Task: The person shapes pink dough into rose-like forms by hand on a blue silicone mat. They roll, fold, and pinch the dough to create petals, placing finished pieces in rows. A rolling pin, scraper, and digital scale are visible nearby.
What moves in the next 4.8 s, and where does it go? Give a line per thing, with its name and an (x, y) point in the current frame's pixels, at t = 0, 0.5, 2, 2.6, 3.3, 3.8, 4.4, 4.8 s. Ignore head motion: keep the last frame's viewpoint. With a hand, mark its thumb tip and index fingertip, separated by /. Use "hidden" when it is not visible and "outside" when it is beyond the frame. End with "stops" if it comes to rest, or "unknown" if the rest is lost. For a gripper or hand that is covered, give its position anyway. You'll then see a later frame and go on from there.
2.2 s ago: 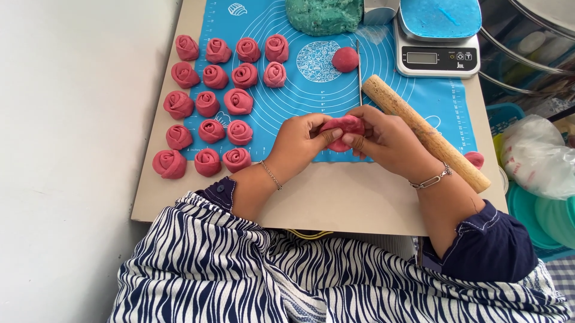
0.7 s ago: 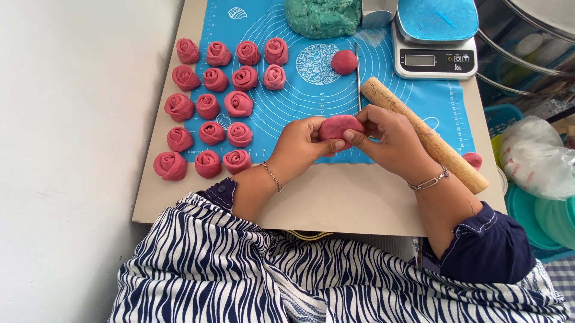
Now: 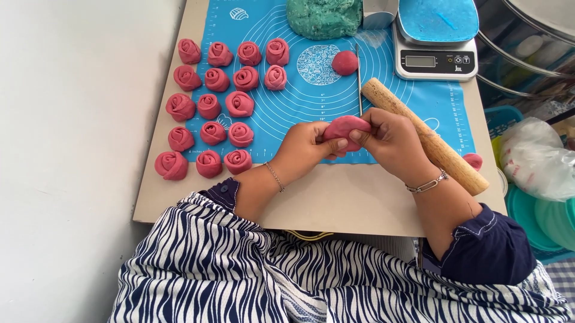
piece of pink dough: (346, 132) (345, 136) (348, 143) (348, 148) (344, 135) (350, 136) (347, 142) (347, 142)
left hand: (347, 141)/(344, 139) (352, 152)/(342, 146) (357, 159)/(348, 153) (348, 157)/(344, 159) (341, 133)/(337, 129) (354, 153)/(347, 144) (340, 148)/(338, 143) (338, 134)/(337, 140)
right hand: (354, 131)/(358, 132) (354, 126)/(354, 121) (351, 125)/(347, 125) (349, 130)/(348, 130) (360, 117)/(354, 129) (359, 121)/(357, 123) (352, 126)/(349, 124) (355, 122)/(346, 118)

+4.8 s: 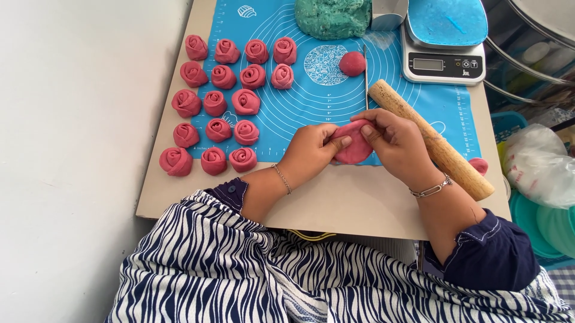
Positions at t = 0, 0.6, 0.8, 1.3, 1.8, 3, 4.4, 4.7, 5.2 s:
piece of pink dough: (353, 143) (351, 160) (345, 156) (351, 144) (355, 145) (364, 177) (356, 199) (346, 201) (332, 141)
left hand: (344, 135)/(343, 141) (351, 137)/(345, 151) (342, 129)/(337, 149) (354, 146)/(343, 145) (355, 148)/(349, 143) (363, 157)/(355, 171) (353, 199)/(358, 193) (349, 197)/(353, 194) (341, 152)/(343, 130)
right hand: (363, 123)/(353, 119) (357, 127)/(350, 137) (353, 131)/(346, 134) (363, 126)/(360, 131) (368, 120)/(364, 129) (372, 189)/(378, 191) (370, 207)/(379, 199) (354, 203)/(364, 191) (342, 137)/(337, 125)

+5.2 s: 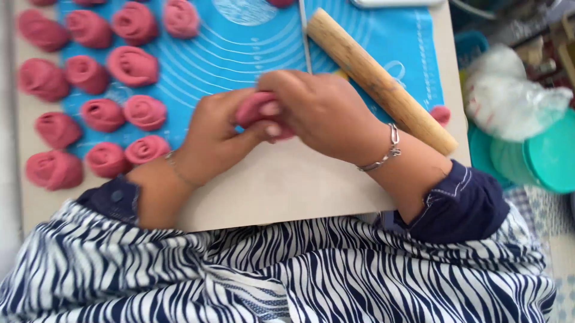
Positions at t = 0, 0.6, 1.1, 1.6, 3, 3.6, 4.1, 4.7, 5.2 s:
piece of pink dough: (263, 115) (278, 128) (282, 108) (279, 99) (259, 101) (272, 110) (275, 104) (276, 102) (279, 114)
left hand: (277, 128)/(277, 96) (282, 130)/(268, 138) (270, 93)/(274, 93) (272, 107)/(226, 31) (256, 88)/(253, 75) (260, 92)/(270, 103) (280, 125)/(278, 85) (270, 116)/(271, 112) (270, 111)/(278, 98)
right hand: (274, 108)/(265, 91) (285, 104)/(280, 105) (298, 74)/(290, 93) (263, 120)/(268, 83) (277, 142)/(245, 86) (268, 129)/(281, 93) (267, 108)/(259, 81) (276, 104)/(262, 91) (282, 99)/(257, 82)

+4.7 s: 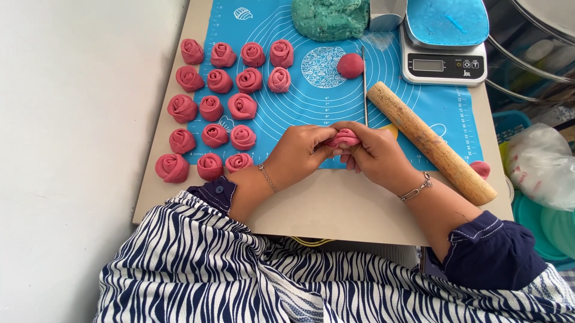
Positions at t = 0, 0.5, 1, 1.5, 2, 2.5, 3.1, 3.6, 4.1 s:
left hand: (338, 148)/(340, 145) (339, 144)/(348, 134) (332, 145)/(343, 128) (338, 156)/(337, 142) (336, 148)/(331, 146) (348, 152)/(342, 148) (348, 147)/(342, 142) (342, 152)/(330, 149) (346, 153)/(335, 151)
right hand: (343, 141)/(333, 131) (353, 135)/(331, 124) (341, 155)/(340, 138) (359, 158)/(353, 151) (342, 146)/(336, 118) (356, 142)/(354, 141) (346, 154)/(333, 131) (338, 160)/(334, 129) (351, 144)/(346, 135)

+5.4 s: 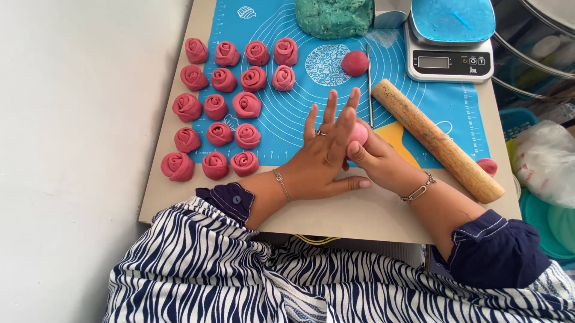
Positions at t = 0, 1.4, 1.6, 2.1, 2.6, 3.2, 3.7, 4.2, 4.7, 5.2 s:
piece of pink dough: (357, 135) (316, 107) (321, 115) (315, 130) (319, 134) (325, 141) (367, 130) (385, 126) (391, 125) (386, 141)
left hand: (370, 187)/(355, 110) (322, 117)/(323, 95) (323, 121)/(327, 110) (342, 134)/(327, 132) (352, 141)/(341, 137) (351, 131)/(335, 148) (336, 133)/(365, 114) (335, 138)/(342, 121) (337, 150)/(342, 124) (336, 151)/(341, 124)
right hand: (347, 144)/(333, 120) (354, 133)/(341, 139) (350, 133)/(341, 139) (346, 137)/(344, 140) (357, 131)/(356, 129) (343, 164)/(338, 134) (359, 119)/(350, 103) (358, 127)/(363, 117) (365, 118)/(368, 120) (355, 133)/(371, 152)

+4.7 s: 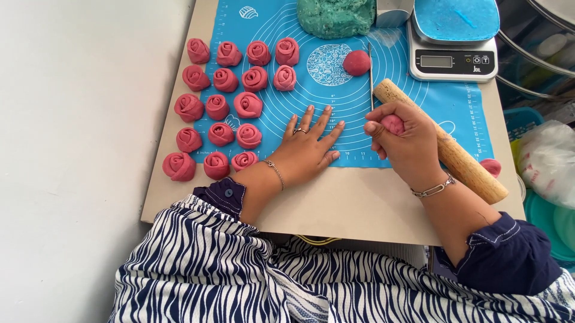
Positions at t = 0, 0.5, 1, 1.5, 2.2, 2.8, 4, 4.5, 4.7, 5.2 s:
piece of pink dough: (392, 126) (387, 143) (377, 141) (373, 135) (368, 152) (372, 139) (381, 156) (368, 148) stops
right hand: (365, 119)/(368, 121) (355, 134)/(372, 153) (350, 137)/(353, 138) (351, 150)/(359, 123) (348, 157)/(355, 148) (350, 144)/(356, 131) (348, 149)/(380, 164) (346, 162)/(350, 136) (344, 161)/(350, 144) (350, 164)/(355, 138)

